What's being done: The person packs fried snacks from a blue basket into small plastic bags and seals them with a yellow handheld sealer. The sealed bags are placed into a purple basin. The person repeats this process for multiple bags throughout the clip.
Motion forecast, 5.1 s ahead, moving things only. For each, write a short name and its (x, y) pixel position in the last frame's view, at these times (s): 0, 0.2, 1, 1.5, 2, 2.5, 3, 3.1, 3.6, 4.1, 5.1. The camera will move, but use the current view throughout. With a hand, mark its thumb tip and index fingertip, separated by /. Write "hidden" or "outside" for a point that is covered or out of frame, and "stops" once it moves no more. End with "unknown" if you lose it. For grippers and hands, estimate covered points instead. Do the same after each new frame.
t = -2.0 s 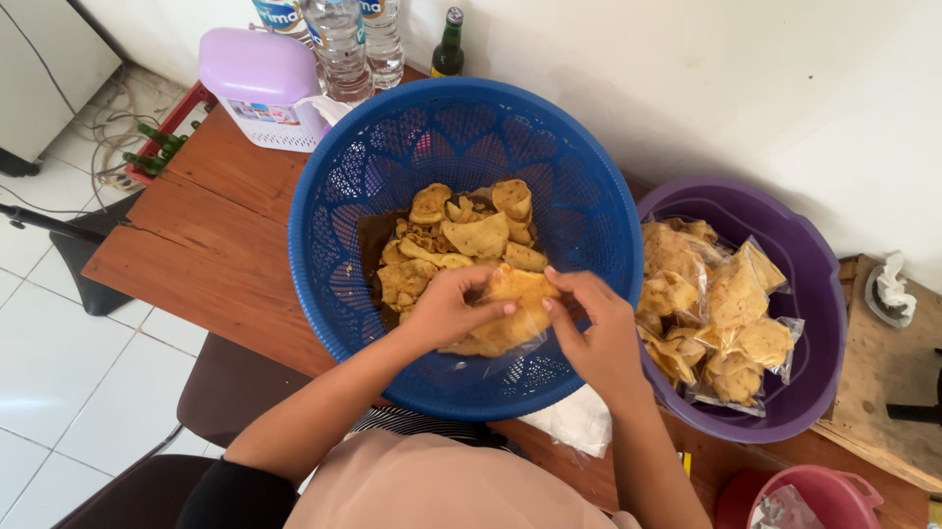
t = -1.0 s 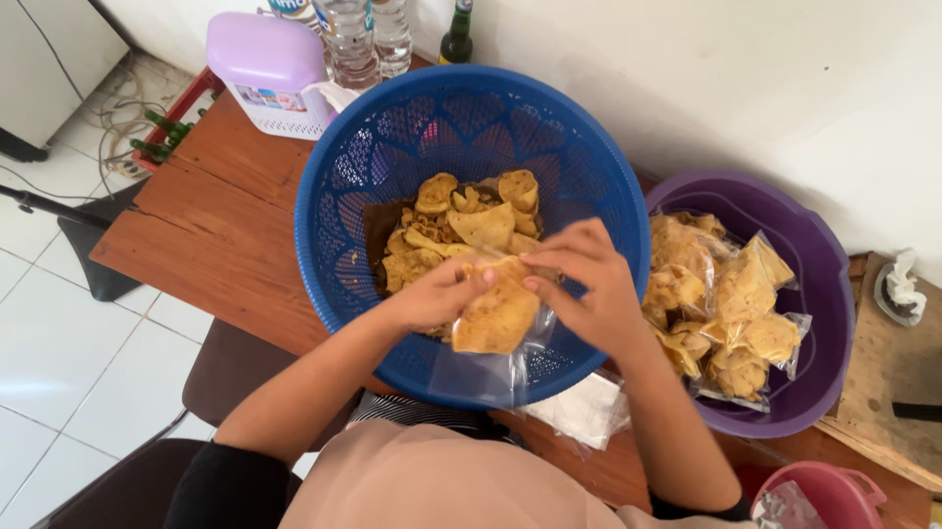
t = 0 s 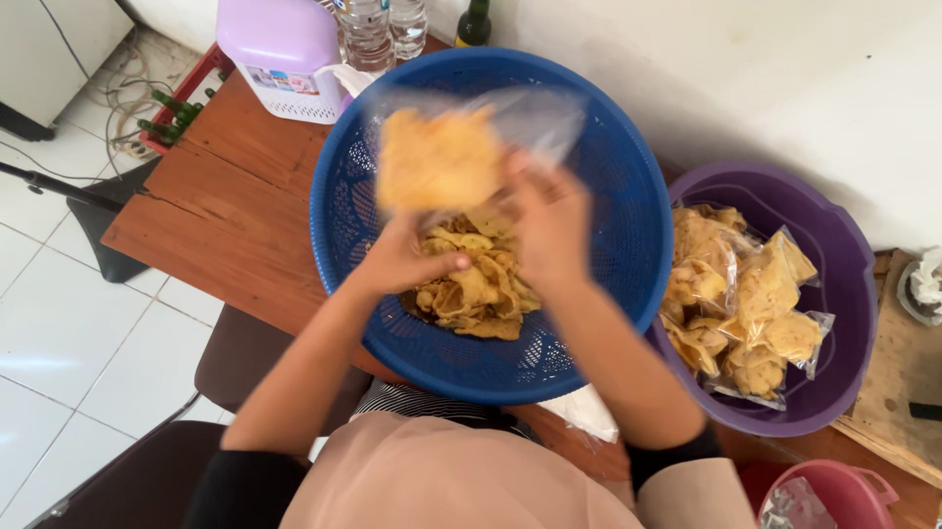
round fried chip: (540, 178) (540, 178) (532, 160) (530, 161) (536, 170) (533, 193) (507, 290) (523, 281) (507, 314) (514, 320) (508, 308)
left hand: (478, 259)/(464, 168) (388, 239)/(372, 148) (269, 173)/(341, 147) (301, 162)/(356, 138) (289, 169)/(356, 144) (283, 181)/(361, 152) (334, 190)/(416, 151) (334, 196)/(414, 155) (361, 245)/(441, 163) (351, 238)/(457, 170) (462, 320)/(497, 244)
right hand: (510, 161)/(503, 154) (421, 243)/(409, 227) (541, 185)/(544, 171) (549, 199)/(539, 179) (561, 190)/(549, 178) (556, 225)/(564, 210) (541, 308)/(534, 297) (556, 300)/(545, 292) (544, 291)/(525, 323) (546, 300)/(514, 327) (535, 301)/(509, 323)

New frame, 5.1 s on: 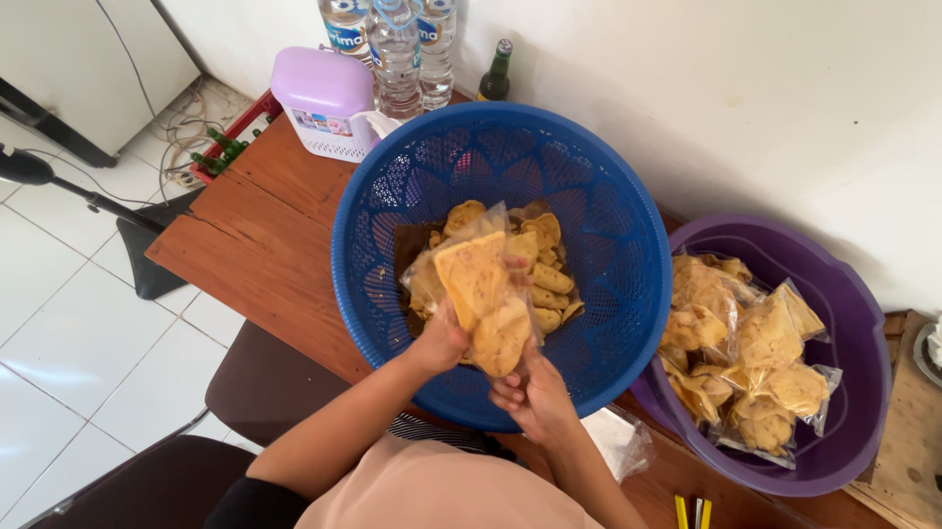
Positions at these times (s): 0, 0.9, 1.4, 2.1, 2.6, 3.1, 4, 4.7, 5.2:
round fried chip: (500, 336) (507, 322) (510, 309) (539, 356) (520, 350) (509, 368) (496, 410) (501, 390) (492, 403)
left hand: (453, 341)/(495, 275) (500, 291)/(516, 292) (541, 335)/(532, 313) (511, 356)/(532, 346) (492, 355)/(516, 342) (488, 349)/(515, 335) (503, 367)/(539, 369) (503, 346)/(541, 354) (504, 320)/(562, 344)
right hand: (530, 335)/(504, 355) (514, 351)/(523, 327) (517, 332)/(529, 305) (560, 339)/(547, 327) (568, 351)/(566, 324) (528, 390)/(521, 343) (531, 415)/(542, 404) (553, 407)/(574, 390) (529, 393)/(534, 341)

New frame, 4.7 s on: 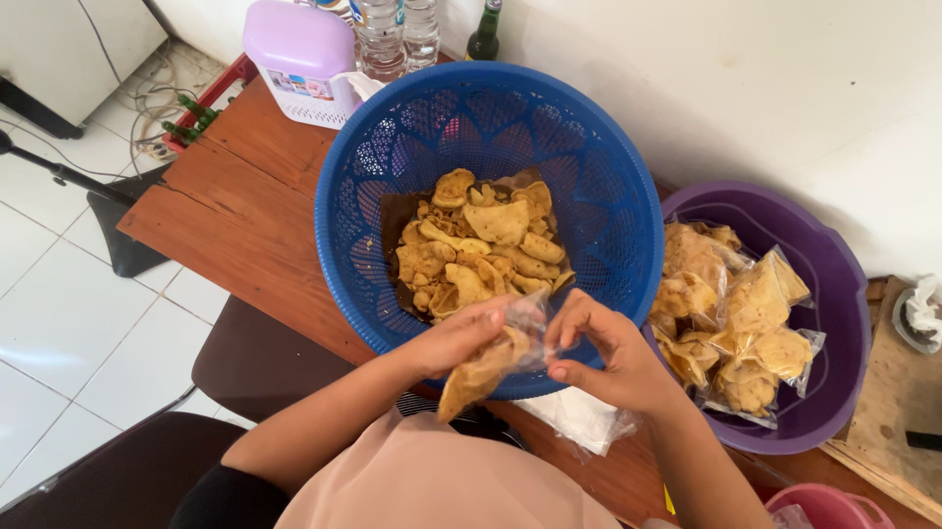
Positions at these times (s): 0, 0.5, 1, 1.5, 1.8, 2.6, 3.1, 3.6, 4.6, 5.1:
round fried chip: (497, 357) (490, 370) (446, 210) (362, 164) (361, 177) (363, 191) hidden hidden hidden hidden
oval fried chip: (533, 200) (533, 200) (533, 200) (533, 200) (533, 200) (543, 180) (521, 253) (507, 271) (519, 248) (543, 241)
left hand: (500, 313)/(538, 321) (500, 286)/(558, 310) (479, 278)/(465, 196) (352, 146)/(378, 134) (286, 166)/(367, 142) (299, 171)/(378, 159) (348, 172)/(420, 176) (417, 205)/(469, 196) (464, 222)/(493, 206) (499, 273)/(524, 297)
right hand: (552, 372)/(573, 355) (528, 359)/(532, 307) (520, 230)/(518, 229) (493, 210)/(490, 222) (550, 250)/(551, 236) (556, 175)/(561, 164) (548, 262)/(563, 255) (527, 289)/(542, 290) (544, 274)/(549, 265) (588, 248)/(583, 233)

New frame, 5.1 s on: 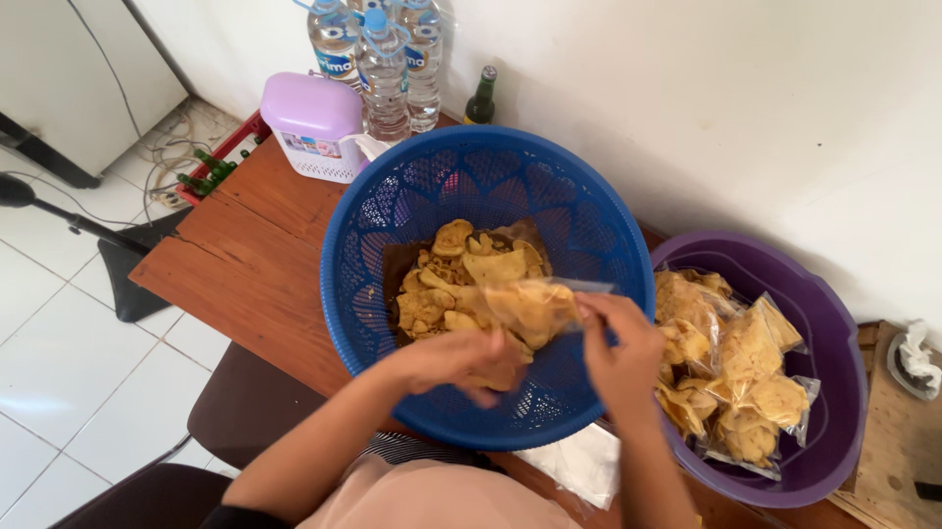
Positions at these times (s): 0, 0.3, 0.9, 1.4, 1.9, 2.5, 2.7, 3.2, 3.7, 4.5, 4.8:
oval fried chip: (542, 301) (524, 329) (520, 338) (515, 324) (454, 321) (439, 235) (409, 226) (366, 220) (373, 227) (388, 240) (411, 248)
left hand: (500, 332)/(525, 354) (502, 317)/(518, 300) (509, 309)/(531, 325) (503, 299)/(519, 296) (473, 286)/(483, 303) (429, 275)/(445, 241) (405, 271)/(412, 230) (337, 243)/(372, 232) (344, 255)/(377, 248) (353, 264)/(386, 263) (398, 295)/(421, 272)
right hand: (584, 309)/(579, 295) (559, 319)/(548, 307) (554, 306)/(554, 301) (534, 308)/(556, 317) (533, 315)/(529, 293) (464, 267)/(465, 225) (504, 266)/(502, 243) (565, 336)/(569, 325) (552, 272)/(555, 272) (558, 295)/(552, 289) (555, 290)/(563, 286)

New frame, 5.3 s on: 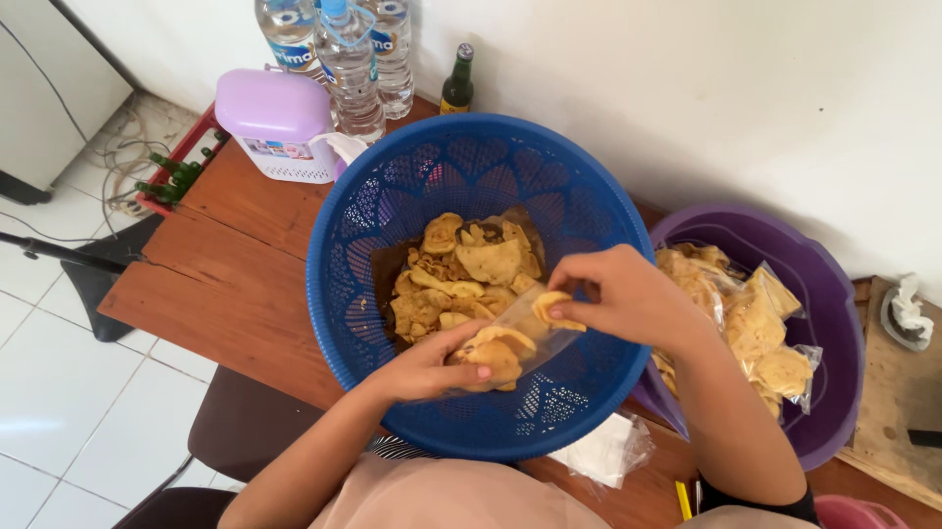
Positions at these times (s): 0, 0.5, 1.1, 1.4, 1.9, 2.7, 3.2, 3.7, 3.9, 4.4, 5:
small curled fried chip: (556, 310) (533, 330) (521, 340) (536, 345) (558, 389) (577, 397) (574, 374) (592, 411) (598, 421) (588, 403) (581, 406)
left hand: (487, 373)/(507, 335) (494, 356)/(509, 332) (491, 346)/(505, 319) (493, 346)/(516, 324) (533, 396)/(547, 362) (549, 332)/(568, 352) (549, 326)/(575, 348) (573, 383)/(582, 366) (582, 382)/(596, 367) (571, 368)/(583, 344) (548, 355)/(561, 353)
right hand: (550, 312)/(552, 294) (533, 326)/(538, 310) (559, 341)/(542, 327) (569, 332)/(564, 325) (595, 399)/(600, 393) (624, 410)/(633, 376) (638, 423)/(642, 373) (638, 397)/(621, 375) (641, 405)/(636, 375) (633, 389)/(628, 361) (625, 390)/(617, 382)

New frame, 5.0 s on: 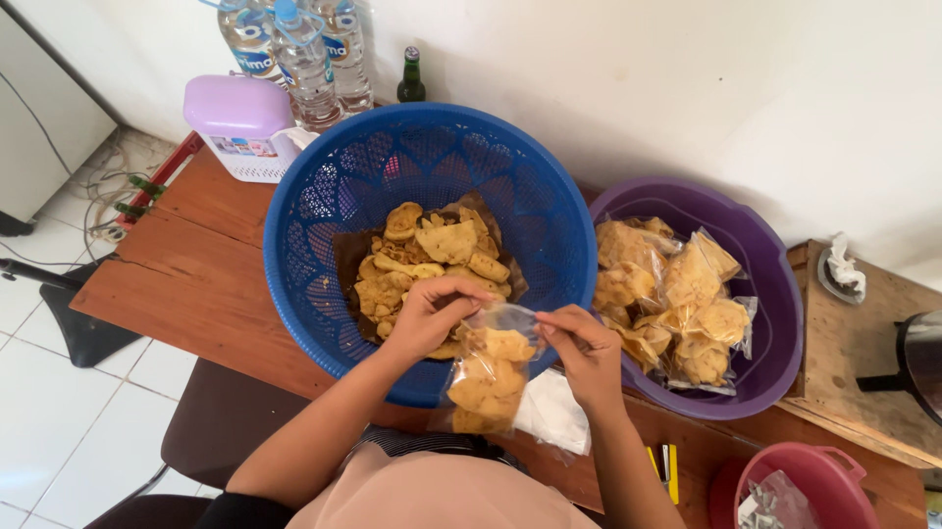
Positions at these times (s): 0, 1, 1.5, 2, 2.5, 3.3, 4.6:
small curled fried chip: (506, 345) (519, 356) (518, 366) (517, 369) hidden hidden hidden
left hand: (476, 301)/(486, 298) (518, 325)/(517, 316) (514, 332)/(515, 325) (509, 335)/(512, 334) (511, 349)/(506, 332) (523, 363)/(538, 362) (681, 443)/(676, 440)
right hand: (547, 327)/(538, 319) (542, 340)/(537, 319) (534, 339)/(532, 332) (526, 345)/(535, 350) (531, 359)/(528, 351) (594, 385)/(587, 374) (680, 464)/(676, 460)

